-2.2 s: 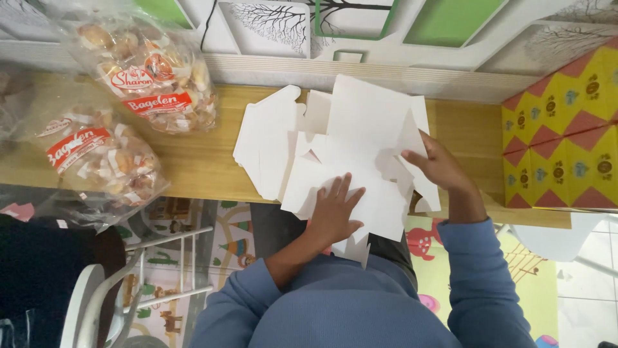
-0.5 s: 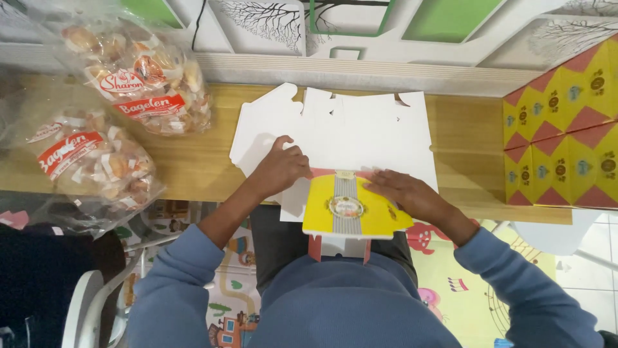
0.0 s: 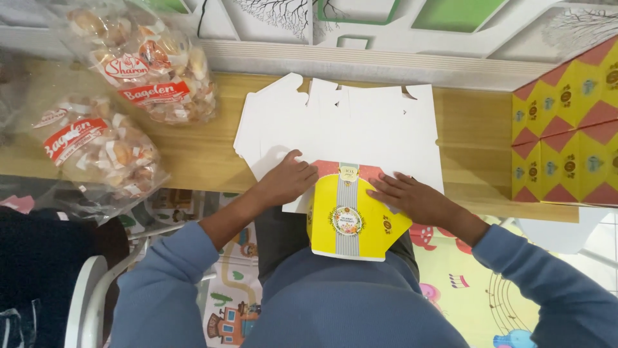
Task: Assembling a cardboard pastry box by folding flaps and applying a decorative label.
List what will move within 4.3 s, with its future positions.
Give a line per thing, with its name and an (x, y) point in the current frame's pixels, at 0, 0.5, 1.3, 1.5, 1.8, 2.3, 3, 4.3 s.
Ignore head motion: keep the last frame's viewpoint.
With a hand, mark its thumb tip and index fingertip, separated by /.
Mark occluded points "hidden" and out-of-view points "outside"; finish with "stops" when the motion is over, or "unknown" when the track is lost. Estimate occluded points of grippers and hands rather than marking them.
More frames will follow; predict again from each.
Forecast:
yellow and white cardboard pastry box: (350, 203) (351, 205) (351, 202) (351, 201) (350, 201) (360, 171) (357, 164) (349, 177)
left hand: (310, 179)/(318, 176) (314, 189)/(335, 179) (318, 190)/(333, 181) (315, 190)/(327, 178) (320, 192)/(326, 172) (332, 148)/(316, 156) (351, 182)/(359, 165) (319, 138)/(321, 121)
right hand: (401, 211)/(370, 198) (404, 209)/(369, 196) (396, 201)/(361, 184) (398, 204)/(365, 183) (408, 206)/(380, 177) (411, 93)/(400, 69) (380, 93)/(383, 78) (389, 141)/(384, 131)

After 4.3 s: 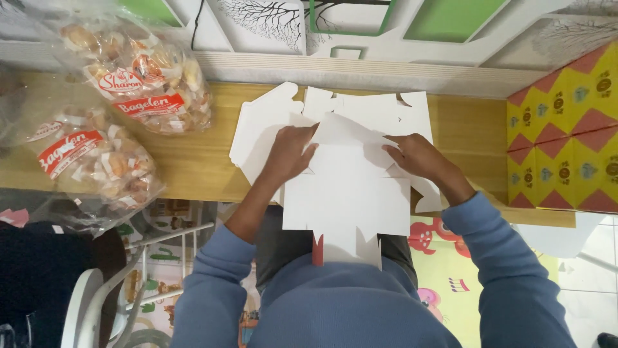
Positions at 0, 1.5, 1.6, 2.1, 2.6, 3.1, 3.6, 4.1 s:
yellow and white cardboard pastry box: (348, 184) (347, 192) (348, 192) (347, 184) (348, 169) (337, 161) (338, 157) (334, 186)
left hand: (316, 145)/(319, 128) (307, 176)/(325, 156) (310, 173)/(324, 152) (289, 148)/(264, 117) (308, 196)/(302, 178) (348, 188)/(345, 164) (363, 159)/(377, 150) (345, 168)/(353, 165)
right hand: (386, 148)/(382, 137) (387, 177)/(376, 151) (395, 166)/(386, 147) (421, 187)/(425, 175) (397, 189)/(401, 177) (371, 185)/(375, 169) (386, 217)/(415, 184) (422, 166)/(424, 165)

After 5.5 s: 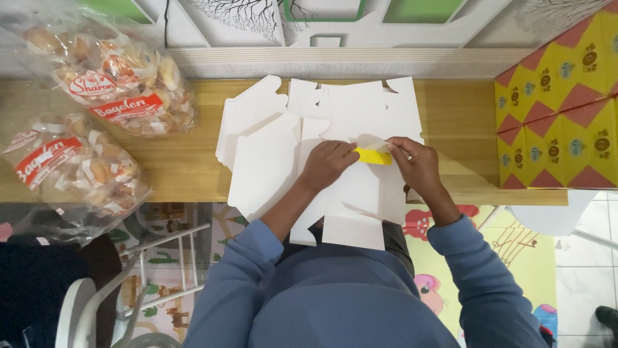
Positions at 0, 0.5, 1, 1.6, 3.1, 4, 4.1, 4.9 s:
yellow and white cardboard pastry box: (323, 179) (323, 179) (323, 176) (323, 149) (328, 154) (328, 155) (329, 154) (329, 148)
left hand: (355, 153)/(356, 154) (353, 144)/(347, 153) (369, 148)/(363, 141) (368, 228)/(370, 167) (351, 174)/(344, 186) (356, 175)/(347, 188) (359, 175)/(351, 190) (325, 217)/(325, 204)
right hand: (390, 144)/(386, 141) (388, 145)/(379, 143) (375, 152)/(363, 145) (382, 124)/(377, 99) (394, 187)/(393, 183) (382, 187)/(381, 185) (378, 188)/(375, 188) (354, 188)/(350, 167)

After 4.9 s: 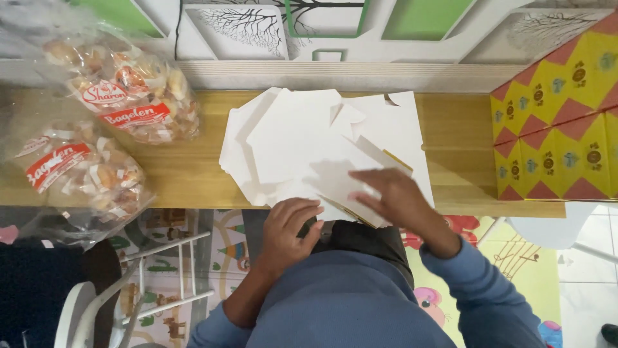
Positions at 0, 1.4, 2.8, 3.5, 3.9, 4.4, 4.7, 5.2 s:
yellow and white cardboard pastry box: (328, 155) (351, 135) (328, 134) (326, 136) (328, 132) (331, 128) (330, 129) (328, 131)
left hand: (324, 222)/(324, 209) (339, 197)/(348, 178) (350, 159)/(339, 175) (335, 172)/(336, 172) (333, 169)/(335, 170) (339, 171)/(334, 177) (341, 171)/(335, 178) (347, 170)/(340, 177)
right hand: (352, 194)/(349, 174) (410, 132)/(418, 152) (385, 174)/(370, 167) (357, 183)/(349, 178) (364, 176)/(362, 174) (364, 167)/(361, 164) (363, 167)/(358, 166) (355, 173)/(354, 163)

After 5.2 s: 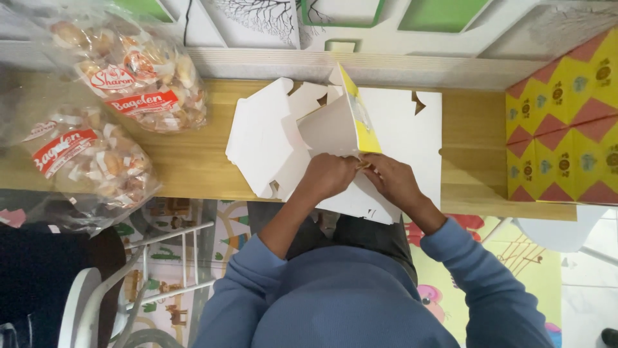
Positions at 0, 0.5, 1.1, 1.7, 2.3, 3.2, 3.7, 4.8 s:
yellow and white cardboard pastry box: (338, 126) (366, 146) (362, 144) (361, 129) (366, 128) (365, 128) (352, 118) (358, 116)
left hand: (355, 166)/(348, 173) (311, 172)/(316, 166) (265, 156)/(273, 152) (292, 138)/(309, 140) (317, 166)/(332, 176) (331, 179)/(331, 178) (333, 178)/(335, 176) (347, 163)/(353, 160)
right hand: (363, 169)/(363, 159) (408, 134)/(404, 127) (439, 136)/(437, 131) (347, 164)/(335, 150) (358, 157)/(354, 160) (356, 179)/(342, 158) (327, 176)/(327, 163) (368, 163)/(359, 165)

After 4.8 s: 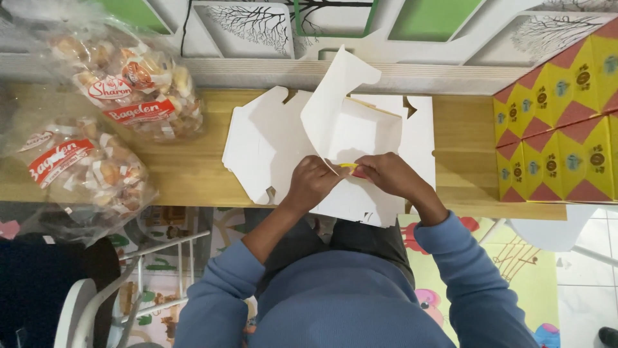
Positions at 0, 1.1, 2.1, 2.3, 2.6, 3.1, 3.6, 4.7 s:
yellow and white cardboard pastry box: (352, 124) (357, 127) (363, 133) (362, 136) (356, 153) stops
left hand: (344, 170)/(350, 166) (352, 175)/(354, 172) (346, 181)/(353, 175) (342, 204)/(356, 197) (297, 190)/(292, 164) (353, 166)/(301, 141) (311, 157)/(301, 126) (317, 161)/(314, 142)
right hand: (364, 169)/(355, 171) (361, 169)/(359, 176) (352, 169)/(350, 172) (350, 170)/(348, 169) (349, 187)/(340, 153) (367, 147)/(378, 119) (388, 153)/(389, 140) (382, 154)/(381, 147)

